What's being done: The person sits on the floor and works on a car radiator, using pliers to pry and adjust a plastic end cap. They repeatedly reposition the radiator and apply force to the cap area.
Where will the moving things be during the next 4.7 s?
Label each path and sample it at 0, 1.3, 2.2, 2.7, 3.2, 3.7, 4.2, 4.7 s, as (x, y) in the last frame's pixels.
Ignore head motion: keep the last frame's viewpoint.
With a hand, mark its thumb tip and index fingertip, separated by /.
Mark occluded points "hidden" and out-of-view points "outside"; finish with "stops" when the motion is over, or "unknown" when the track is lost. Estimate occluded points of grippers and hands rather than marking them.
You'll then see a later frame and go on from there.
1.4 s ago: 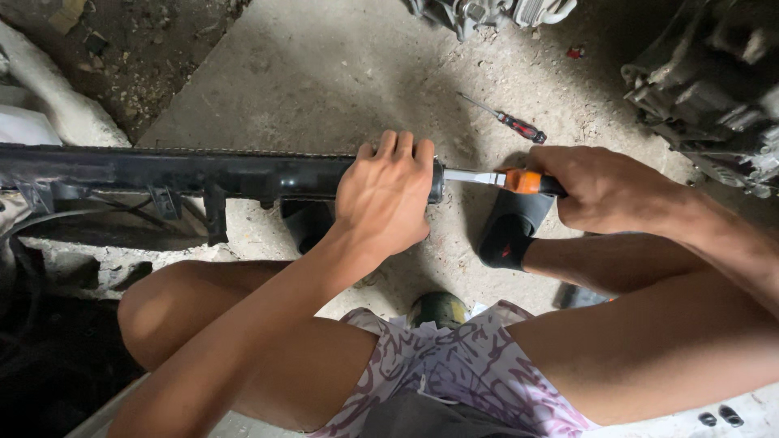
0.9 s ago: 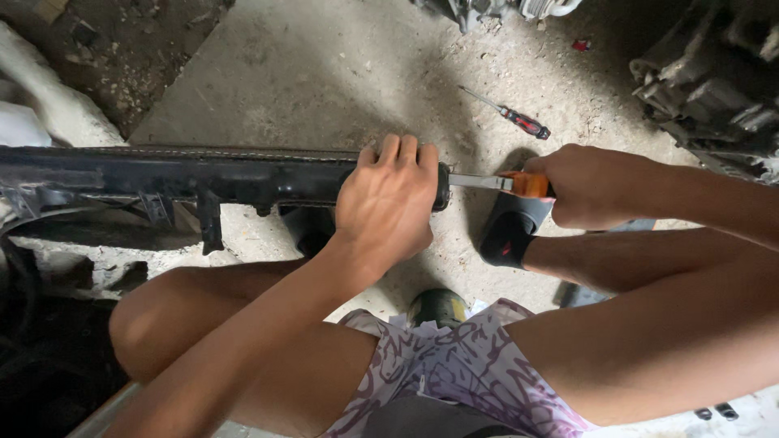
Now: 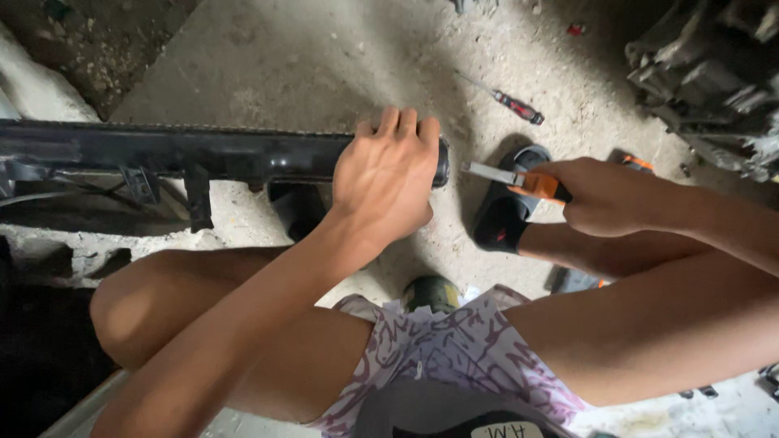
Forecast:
black car radiator: (219, 158) (229, 159) (217, 159) (208, 156) (193, 154) (210, 158) (217, 156) (200, 153)
orange-handled pliers: (531, 184) (521, 181) (502, 253) (487, 258) (473, 240) (461, 243) (450, 239) (488, 234)
left hand: (408, 189)/(418, 143) (405, 185)/(420, 147) (454, 123)/(399, 137) (454, 169)/(397, 131) (460, 161)/(405, 119) (422, 220)/(433, 117) (397, 235)/(425, 121) (319, 170)/(342, 96)
right hand: (570, 210)/(521, 187) (559, 207)/(524, 190) (501, 298)/(497, 270) (470, 283)/(471, 256) (452, 268)/(447, 243) (449, 275)/(441, 236) (435, 260)/(442, 224) (462, 260)/(467, 230)

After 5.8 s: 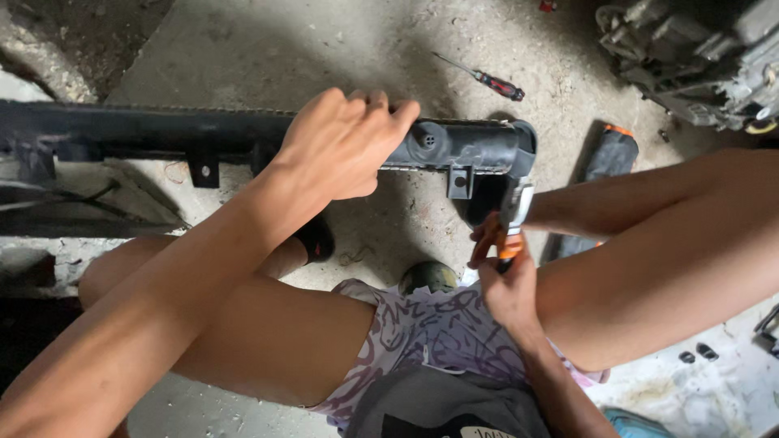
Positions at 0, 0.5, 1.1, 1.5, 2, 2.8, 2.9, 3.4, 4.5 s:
black car radiator: (243, 137) (262, 151) (265, 151) (261, 152) (267, 151) (270, 149) (268, 146) (265, 154) (263, 158)
orange-handled pliers: (509, 240) (484, 236) (481, 233) (478, 236) (481, 253) (480, 249) (481, 245) (476, 240) (466, 242)
left hand: (350, 145)/(384, 108) (377, 185)/(399, 116) (491, 171)/(462, 115) (493, 174)/(459, 119) (491, 166)/(457, 119) (489, 148)/(427, 142) (499, 134)/(426, 144) (501, 158)/(432, 134) (499, 157)/(438, 125)
right hand: (485, 262)/(486, 221) (464, 255)/(468, 225) (458, 256)/(459, 217) (453, 260)/(459, 236) (461, 276)/(451, 241) (471, 293)/(462, 255) (468, 288)/(461, 244) (456, 277)/(459, 231) (440, 262)/(444, 237)

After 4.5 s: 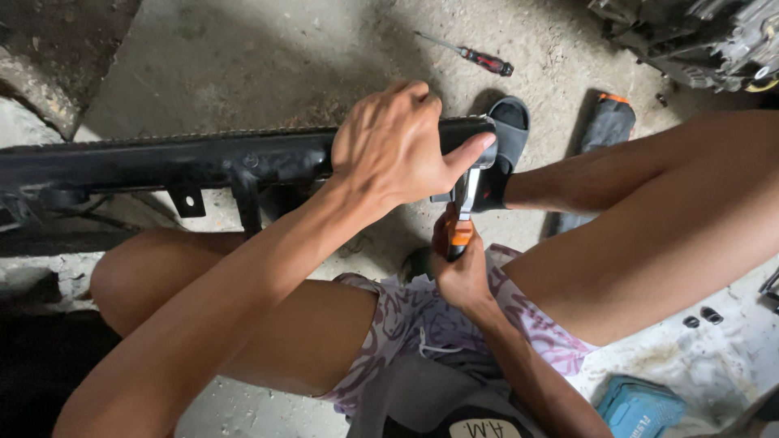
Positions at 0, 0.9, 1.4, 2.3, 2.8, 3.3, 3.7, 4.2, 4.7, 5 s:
orange-handled pliers: (460, 227) (476, 229) (472, 230) (459, 228) (458, 230) (459, 214) (457, 211) (459, 224) (460, 223) (464, 235)
left hand: (484, 143)/(420, 113) (482, 138)/(414, 125) (481, 140)/(414, 129) (485, 140)/(415, 129) (480, 118)/(433, 95) (462, 132)/(409, 93) (461, 127)/(410, 86) (463, 134)/(411, 90) (466, 133)/(409, 91) (468, 134)/(410, 99)
right hand: (435, 250)/(438, 224) (457, 267)/(456, 216) (448, 269)/(450, 228) (445, 255)/(436, 217) (450, 271)/(434, 216) (448, 239)/(455, 185) (443, 232)/(448, 188) (443, 250)/(442, 205) (442, 246)/(440, 219) (439, 267)/(446, 242)

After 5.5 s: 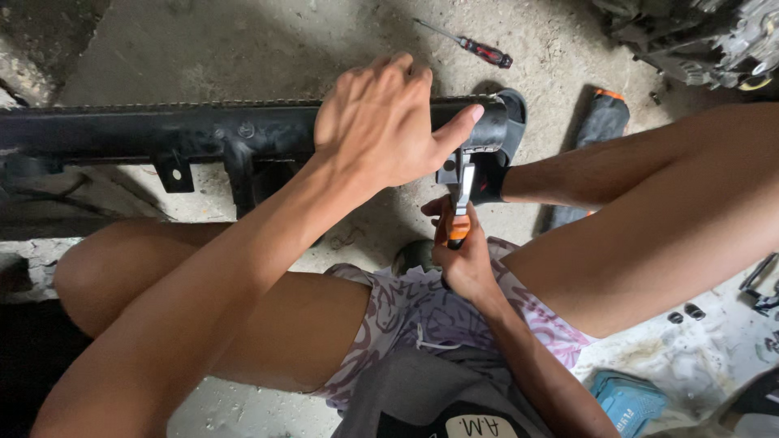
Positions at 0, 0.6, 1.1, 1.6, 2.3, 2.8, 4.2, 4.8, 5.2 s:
black car radiator: (245, 135) (243, 136) (239, 137) (243, 137) (242, 146) (210, 132) (256, 139) (258, 139) (250, 142)
orange-handled pliers: (459, 224) (465, 219) (456, 216) (444, 223) (456, 214) (461, 212) (447, 210) (448, 204) (446, 215)
left hand: (471, 115)/(412, 72) (466, 158)/(440, 84) (421, 166)/(450, 92) (425, 158)/(452, 92) (415, 155)/(428, 103) (404, 85)/(349, 112) (413, 149)/(331, 117) (418, 147)/(334, 114) (420, 149)/(335, 118)
right hand: (437, 253)/(435, 211) (445, 249)/(440, 211) (448, 249)/(433, 208) (431, 253)/(419, 213) (442, 235)/(442, 200) (444, 240)/(439, 195) (432, 228)/(434, 189) (436, 213)/(430, 181) (430, 227)/(430, 217)

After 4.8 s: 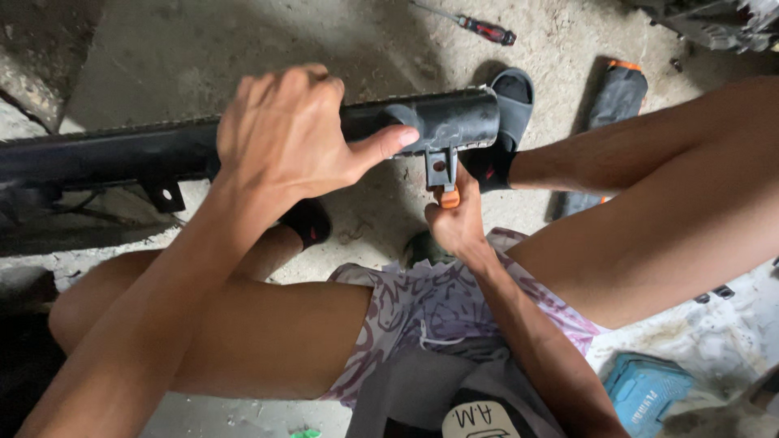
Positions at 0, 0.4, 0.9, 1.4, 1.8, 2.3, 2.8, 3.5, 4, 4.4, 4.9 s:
black car radiator: (241, 147) (233, 151) (228, 146) (225, 145) (225, 146) (226, 147) (227, 147) (221, 146) (223, 147) stops
orange-handled pliers: (449, 196) (448, 207) (453, 206) (458, 208) (454, 201) (455, 194) (454, 197) (459, 202) (466, 207) (468, 212) (472, 219)
right hand: (437, 206)/(430, 173) (432, 221)/(431, 210) (439, 230)/(433, 203) (442, 234)/(425, 192) (440, 219)/(441, 188) (444, 205)/(441, 177) (439, 205)/(434, 186) (448, 222)/(437, 188) (447, 225)/(451, 189) (449, 233)/(447, 193) (443, 248)/(447, 207)

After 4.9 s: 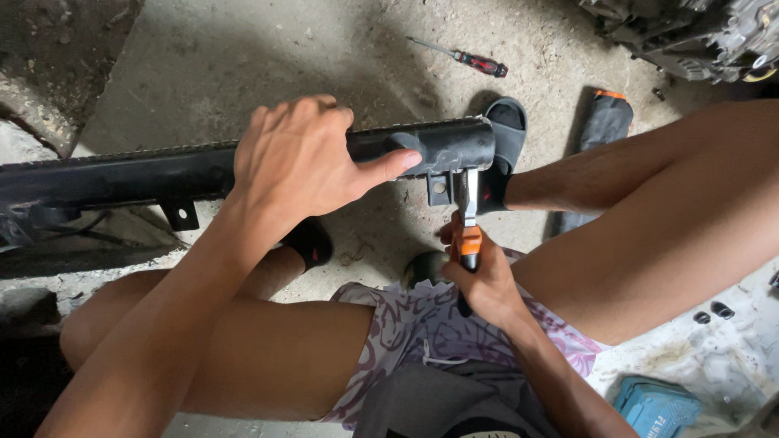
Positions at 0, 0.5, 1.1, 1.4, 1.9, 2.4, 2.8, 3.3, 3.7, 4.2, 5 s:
orange-handled pliers: (469, 238) (469, 236) (465, 238) (460, 238) (455, 237) (453, 221) (451, 219) (451, 210) (437, 212) (429, 221) (431, 235)
left hand: (411, 166)/(332, 140) (411, 164)/(332, 140) (411, 168)/(331, 137) (410, 165)/(330, 137) (414, 170)/(353, 123) (419, 182)/(412, 95) (418, 174)/(417, 87) (423, 172)/(416, 84) (415, 179)/(404, 91) (402, 179)/(394, 104) (402, 176)/(391, 124)
right hand: (441, 266)/(444, 227) (449, 288)/(451, 234) (449, 286)/(445, 242) (448, 287)/(441, 235) (452, 287)/(434, 241) (440, 258)/(439, 208) (439, 254)/(440, 200) (434, 237)/(441, 189) (424, 236)/(434, 190) (422, 245)/(425, 197) (427, 272)/(428, 226)

